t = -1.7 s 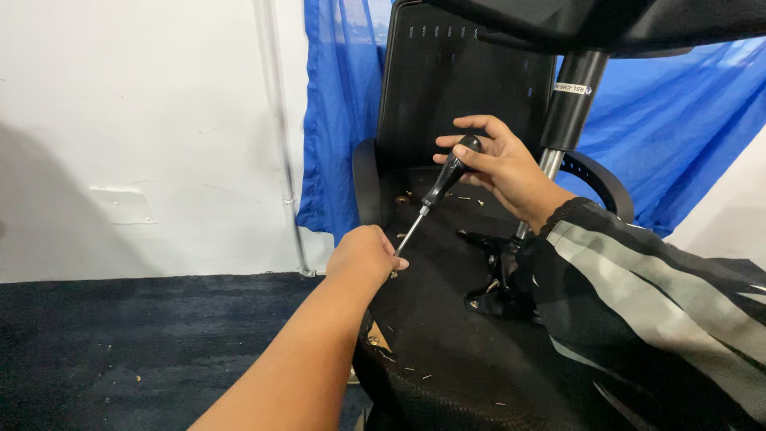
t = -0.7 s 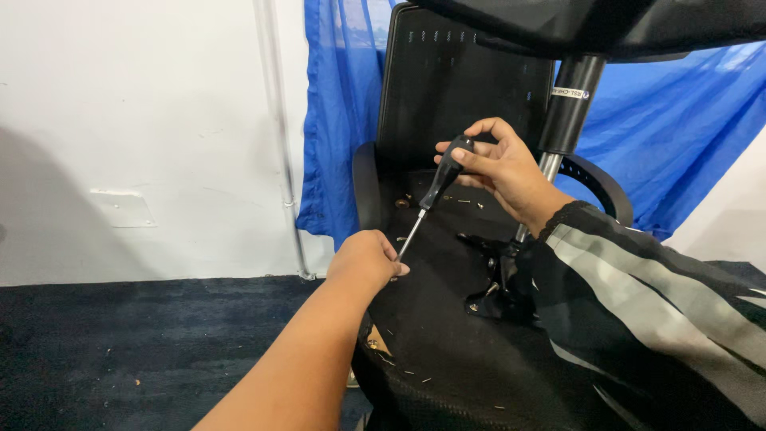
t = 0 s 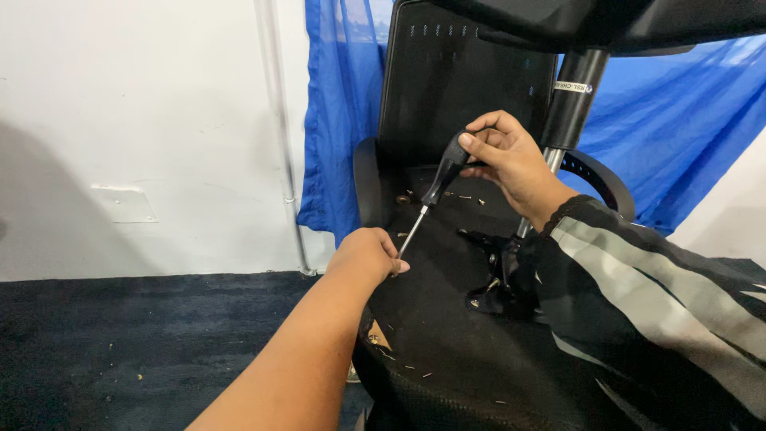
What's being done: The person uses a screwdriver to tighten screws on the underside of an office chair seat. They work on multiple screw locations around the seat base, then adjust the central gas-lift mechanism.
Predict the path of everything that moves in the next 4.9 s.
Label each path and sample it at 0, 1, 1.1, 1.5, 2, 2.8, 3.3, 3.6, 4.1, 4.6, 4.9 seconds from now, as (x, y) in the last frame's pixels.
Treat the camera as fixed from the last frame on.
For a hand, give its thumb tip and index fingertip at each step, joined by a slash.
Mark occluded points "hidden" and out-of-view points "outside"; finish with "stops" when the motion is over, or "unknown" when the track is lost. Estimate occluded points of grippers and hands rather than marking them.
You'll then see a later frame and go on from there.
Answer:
right hand: (464, 137)/(468, 130) (458, 143)/(466, 125) (459, 142)/(468, 125) (466, 138)/(462, 121) (466, 134)/(457, 125) (463, 138)/(453, 122) (465, 135)/(452, 119) (464, 139)/(454, 124) (469, 133)/(459, 127) stops

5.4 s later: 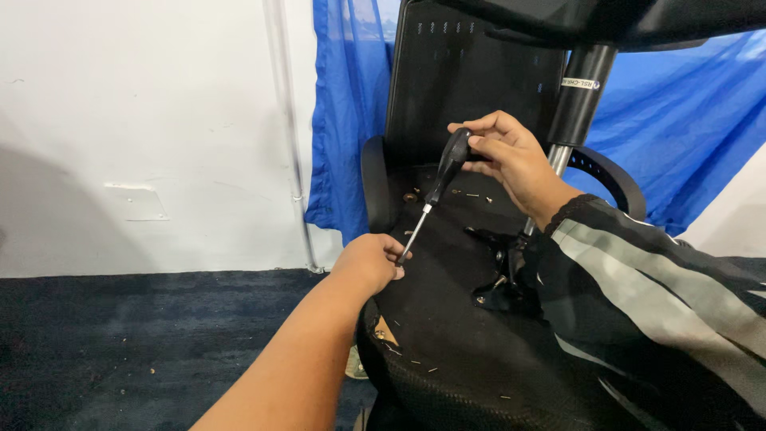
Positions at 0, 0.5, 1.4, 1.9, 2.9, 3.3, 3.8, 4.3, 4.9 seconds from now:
left hand: (400, 275)/(405, 257) (397, 271)/(394, 259) (401, 269)/(392, 264) (403, 269)/(396, 263) (403, 257)/(392, 261) (399, 252)/(395, 258) (399, 253)/(395, 258) (401, 252)/(393, 257) (394, 257)/(396, 257)
right hand: (474, 136)/(470, 128) (468, 137)/(467, 127) (467, 137)/(466, 127) (469, 135)/(466, 124) (470, 133)/(462, 121) (470, 132)/(463, 120) (468, 133)/(462, 122) (471, 131)/(463, 120) (466, 138)/(453, 121)

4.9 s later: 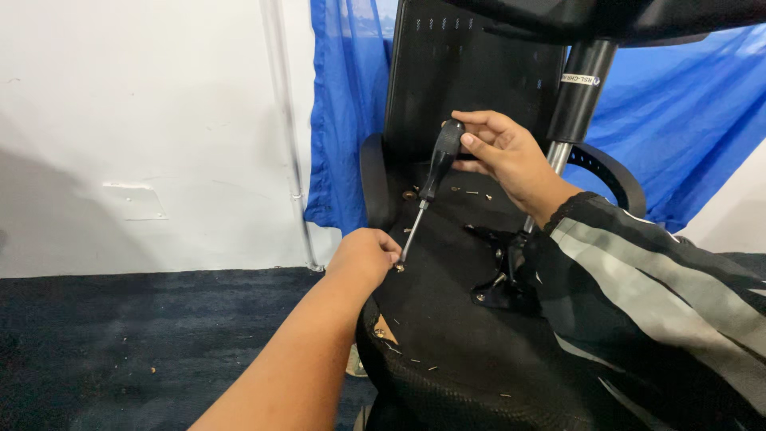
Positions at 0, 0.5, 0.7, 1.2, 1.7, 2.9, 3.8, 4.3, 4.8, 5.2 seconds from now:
black-handled screwdriver: (431, 186) (434, 188) (436, 189) (436, 188) (437, 191) (442, 191) (456, 160) stops
left hand: (395, 256)/(396, 257) (383, 250)/(396, 248) (384, 248)/(398, 246) (386, 247)/(401, 245) (393, 246)/(407, 245) (391, 251)/(396, 246) (384, 197)/(392, 187) (387, 195)/(390, 195) stops
right hand: (466, 137)/(453, 120) (473, 132)/(459, 123) (472, 132)/(468, 122) (477, 132)/(468, 124) (480, 128)/(470, 130) (465, 146)/(461, 148) (501, 118)/(494, 148) stops

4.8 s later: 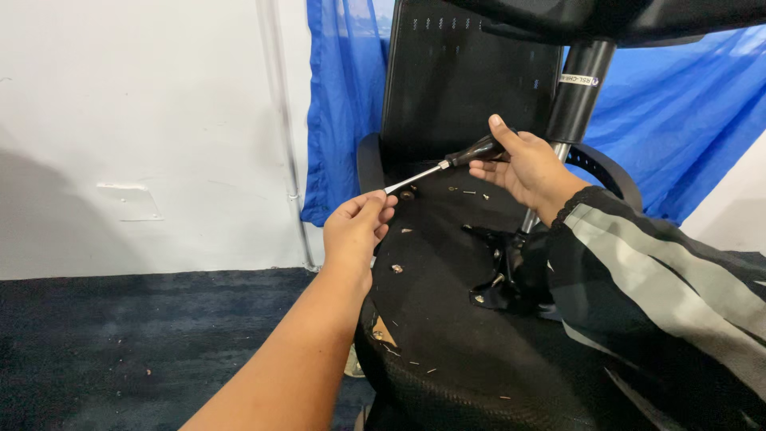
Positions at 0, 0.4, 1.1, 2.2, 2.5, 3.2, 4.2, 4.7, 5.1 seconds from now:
black-handled screwdriver: (452, 160) (453, 158) (451, 184) (436, 188) stops
left hand: (381, 194)/(387, 194) (379, 193)/(384, 191) (400, 228)/(392, 238) (394, 256)/(389, 258) (399, 258)/(393, 259) (399, 259)/(393, 262) (394, 271)/(400, 255) (396, 272)/(400, 256) (402, 267)/(401, 257)
right hand: (496, 115)/(490, 143) (497, 116)/(489, 145) (477, 130)/(481, 152) (460, 145)/(454, 136) (461, 145)/(453, 131) (457, 146)/(461, 142) (466, 136)/(459, 140) stops

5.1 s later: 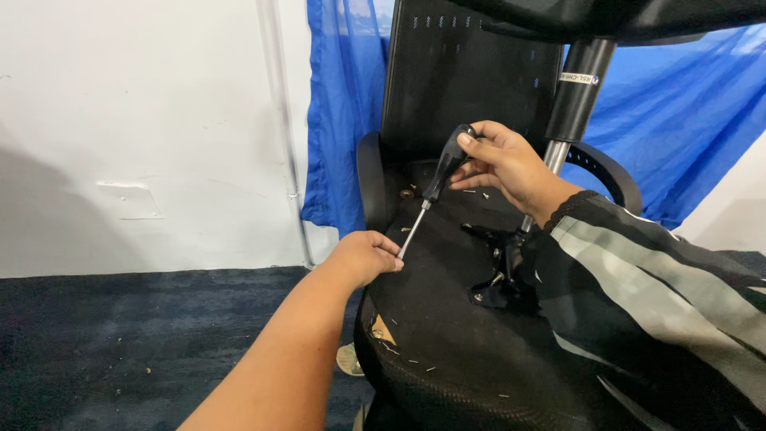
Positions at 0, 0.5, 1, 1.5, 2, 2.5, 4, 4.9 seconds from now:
left hand: (400, 267)/(399, 257) (400, 267)/(397, 258) (399, 269)/(395, 259) (401, 267)/(395, 258) (401, 260)/(395, 259) (399, 265)/(393, 260) (396, 264)/(391, 259) (381, 263)/(394, 255)
right hand: (463, 136)/(458, 142) (460, 137)/(457, 142) (459, 138)/(456, 142) (459, 138)/(450, 130) (456, 139)/(444, 122) (457, 137)/(445, 124) (456, 135)/(446, 130) (457, 139)/(450, 138)

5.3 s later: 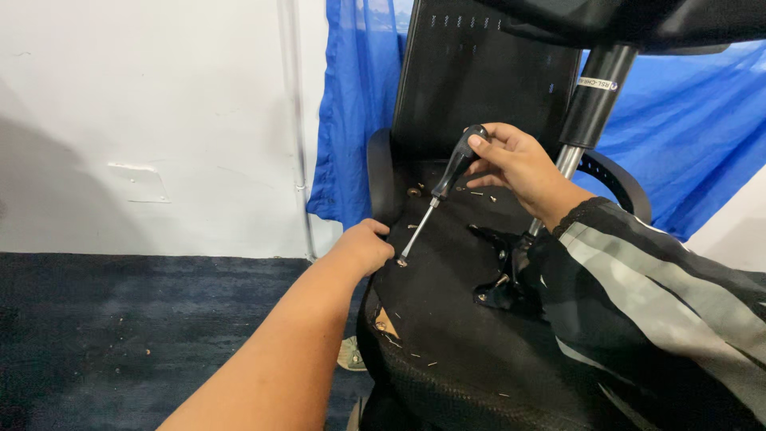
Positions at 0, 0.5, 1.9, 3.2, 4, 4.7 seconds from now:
left hand: (386, 253)/(386, 233) (410, 263)/(399, 257) (410, 263)/(403, 258) (403, 269)/(406, 251) (402, 269)/(404, 256) (406, 267)/(400, 257)
right hand: (474, 139)/(467, 138) (474, 138)/(471, 137) (474, 148)/(473, 120) (473, 142)/(473, 126) stops

